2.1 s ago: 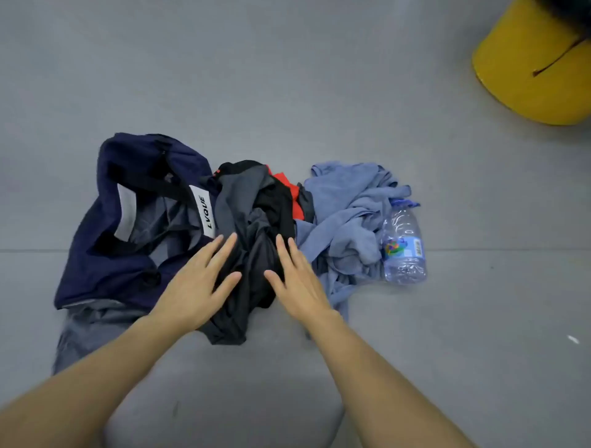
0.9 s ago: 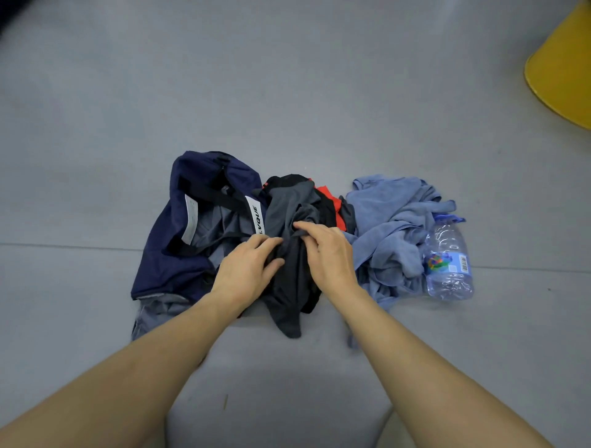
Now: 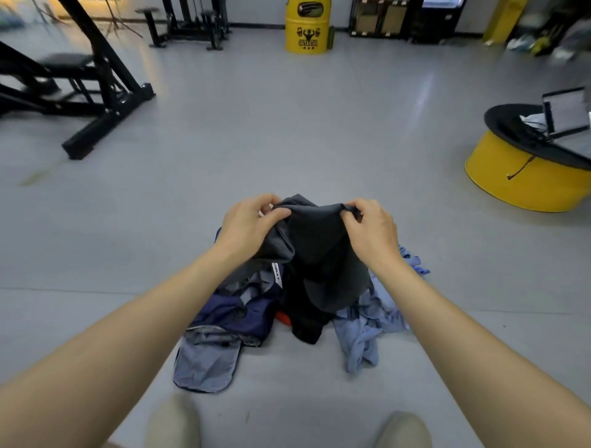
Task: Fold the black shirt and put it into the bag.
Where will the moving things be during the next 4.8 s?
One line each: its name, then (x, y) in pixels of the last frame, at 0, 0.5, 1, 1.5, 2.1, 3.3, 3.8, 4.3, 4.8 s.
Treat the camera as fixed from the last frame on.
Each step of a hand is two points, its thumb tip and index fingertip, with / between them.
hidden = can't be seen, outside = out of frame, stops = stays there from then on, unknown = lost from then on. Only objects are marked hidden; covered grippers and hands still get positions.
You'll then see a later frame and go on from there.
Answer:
dark grey-black sports shirt with white stripes: (316, 248) (303, 259) (320, 260) (326, 258) (280, 216) (289, 251) (298, 238) (286, 245) (283, 263)
left hand: (287, 209)/(284, 214) (311, 182)/(307, 186) (245, 204)/(255, 202) (313, 217)/(316, 190) (283, 82)/(297, 87) (193, 118)/(199, 118) (214, 89)/(224, 87) (191, 98)/(200, 97) (272, 135)/(277, 134)
right hand: (347, 210)/(343, 209) (301, 190)/(307, 188) (343, 181)/(352, 189) (324, 182)/(337, 191) (282, 245)/(283, 213) (361, 155)/(347, 142) (358, 125)/(350, 119) (363, 124)/(352, 123) (301, 133)/(298, 142)

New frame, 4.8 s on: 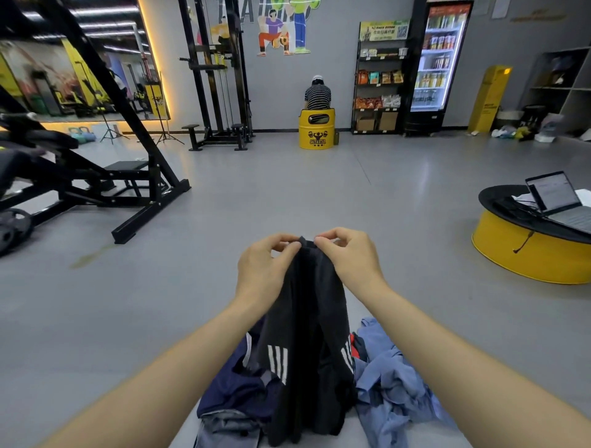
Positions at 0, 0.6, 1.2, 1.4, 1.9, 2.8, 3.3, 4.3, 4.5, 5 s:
dark grey-black sports shirt with white stripes: (307, 337) (317, 348) (310, 351) (312, 354) (306, 348) (281, 326) (293, 334) (309, 342) (310, 336) (322, 378)
left hand: (297, 240)/(301, 239) (288, 269)/(308, 256) (297, 263)/(304, 248) (300, 261)/(305, 262) (302, 249)/(307, 250) (233, 236)/(239, 238) (284, 232)/(293, 235) (312, 227)/(314, 227) (308, 244)/(300, 218) (308, 322)/(311, 283)
right hand: (317, 237)/(315, 243) (310, 254)/(303, 248) (309, 266)/(308, 241) (311, 268)/(317, 253) (315, 314)/(312, 302) (353, 319)/(345, 316) (349, 278)/(344, 282) (313, 278)/(315, 215) (318, 268)/(313, 215) (332, 306)/(321, 274)

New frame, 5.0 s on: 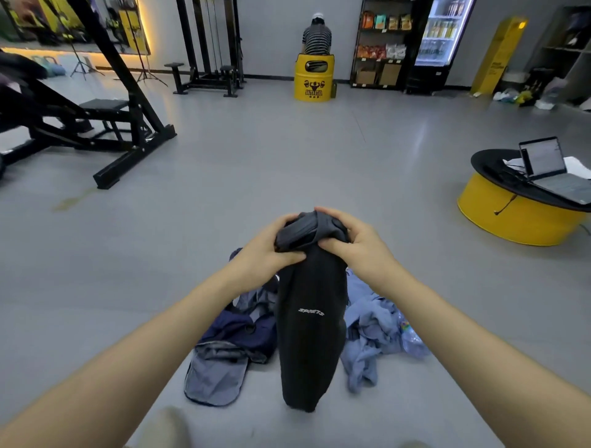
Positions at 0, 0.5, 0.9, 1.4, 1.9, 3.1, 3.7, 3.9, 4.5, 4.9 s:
dark grey-black sports shirt with white stripes: (311, 305) (312, 276) (317, 350) (299, 403) (299, 392) (300, 395) (299, 391) (299, 390) (300, 384) (298, 384)
left hand: (301, 257)/(305, 220) (310, 236)/(306, 209) (308, 359)/(308, 312) (290, 445)/(289, 407) (290, 358)/(286, 337) (287, 443)/(292, 414) outside/(285, 420) (277, 432)/(280, 424) (284, 389)/(285, 370) (286, 418)/(298, 388)
right hand: (324, 243)/(316, 212) (333, 226)/(327, 203) (327, 352)/(323, 322) (302, 433)/(300, 409) (305, 355)/(303, 342) outside/(312, 421) (313, 439)/(312, 423) (315, 423)/(316, 434) (313, 390)/(318, 382) (311, 436)/(310, 396)

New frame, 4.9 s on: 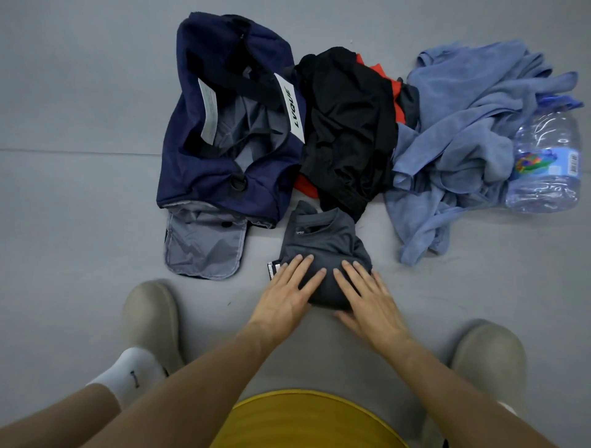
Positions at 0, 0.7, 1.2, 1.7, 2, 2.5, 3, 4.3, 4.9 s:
dark grey-black sports shirt with white stripes: (321, 257) (323, 255) (326, 252) (323, 249) (318, 247) (307, 274) (296, 228) (258, 97) (261, 108)
navy duffel bag: (234, 122) (234, 122) (234, 122) (234, 122) (234, 122) (234, 122) (234, 122) (224, 138) (222, 136)
left hand: (305, 301)/(321, 266) (303, 283)/(317, 258) (306, 243)/(301, 225) (307, 255)/(314, 235) (301, 255)/(303, 234) (306, 256)/(287, 245) (296, 198)/(284, 171) (208, 152)/(212, 146) (222, 143)/(224, 130)
right hand: (339, 317)/(340, 272) (336, 292)/(333, 258) (337, 249)/(346, 235) (325, 269)/(330, 237) (318, 260)/(330, 241) (313, 264)/(308, 241) (301, 216)/(303, 182) (262, 92)/(264, 46) (265, 105)/(268, 60)

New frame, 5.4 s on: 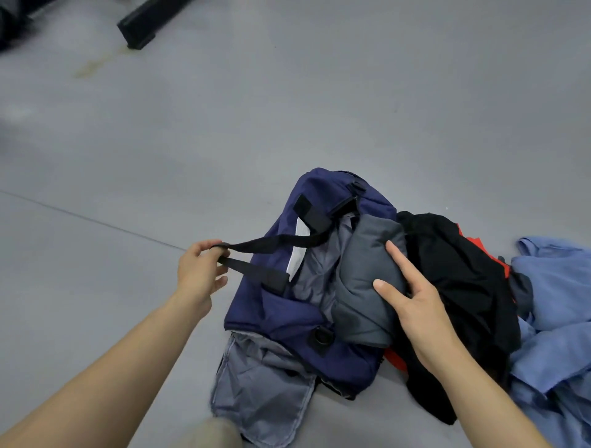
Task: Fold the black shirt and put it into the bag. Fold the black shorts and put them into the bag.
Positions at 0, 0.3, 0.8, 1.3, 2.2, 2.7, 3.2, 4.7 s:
dark grey-black sports shirt with white stripes: (368, 280) (357, 279) (348, 273) (330, 257) (300, 244) (309, 235) hidden hidden
black shorts with red stripes: (462, 296) (462, 296) (462, 296) (462, 296) (462, 296) (462, 296) (462, 296) outside
navy duffel bag: (312, 277) (312, 277) (312, 278) (324, 280) (313, 269) (322, 270) (302, 264) (302, 264)
left hand: (222, 250)/(224, 243) (199, 262)/(186, 266) (315, 271)/(318, 246) (268, 265)/(283, 223) (253, 249)/(264, 213) (260, 249)/(267, 216) (388, 302)/(420, 260) outside
right hand: (374, 282)/(385, 241) (360, 281)/(370, 240) (354, 272)/(365, 237) (337, 251)/(349, 221) (300, 229)/(310, 211) (312, 267)/(306, 252) (472, 350)/(478, 312) unknown

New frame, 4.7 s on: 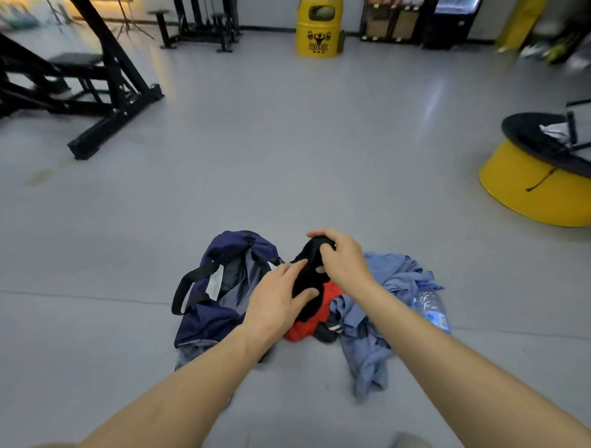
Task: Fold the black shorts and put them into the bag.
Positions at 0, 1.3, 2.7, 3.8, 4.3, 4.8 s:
black shorts with red stripes: (311, 275) (285, 368) (293, 371) (329, 320) (314, 406) (315, 387)
left hand: (315, 286)/(305, 258) (280, 291)/(293, 280) (267, 307)/(286, 296) (306, 320)/(312, 302) outside/(297, 440) (302, 352)/(303, 342)
right hand: (328, 248)/(306, 234) (317, 317)/(326, 311) (315, 340)/(307, 315) (363, 328)/(354, 312) outside (332, 351)/(331, 343)

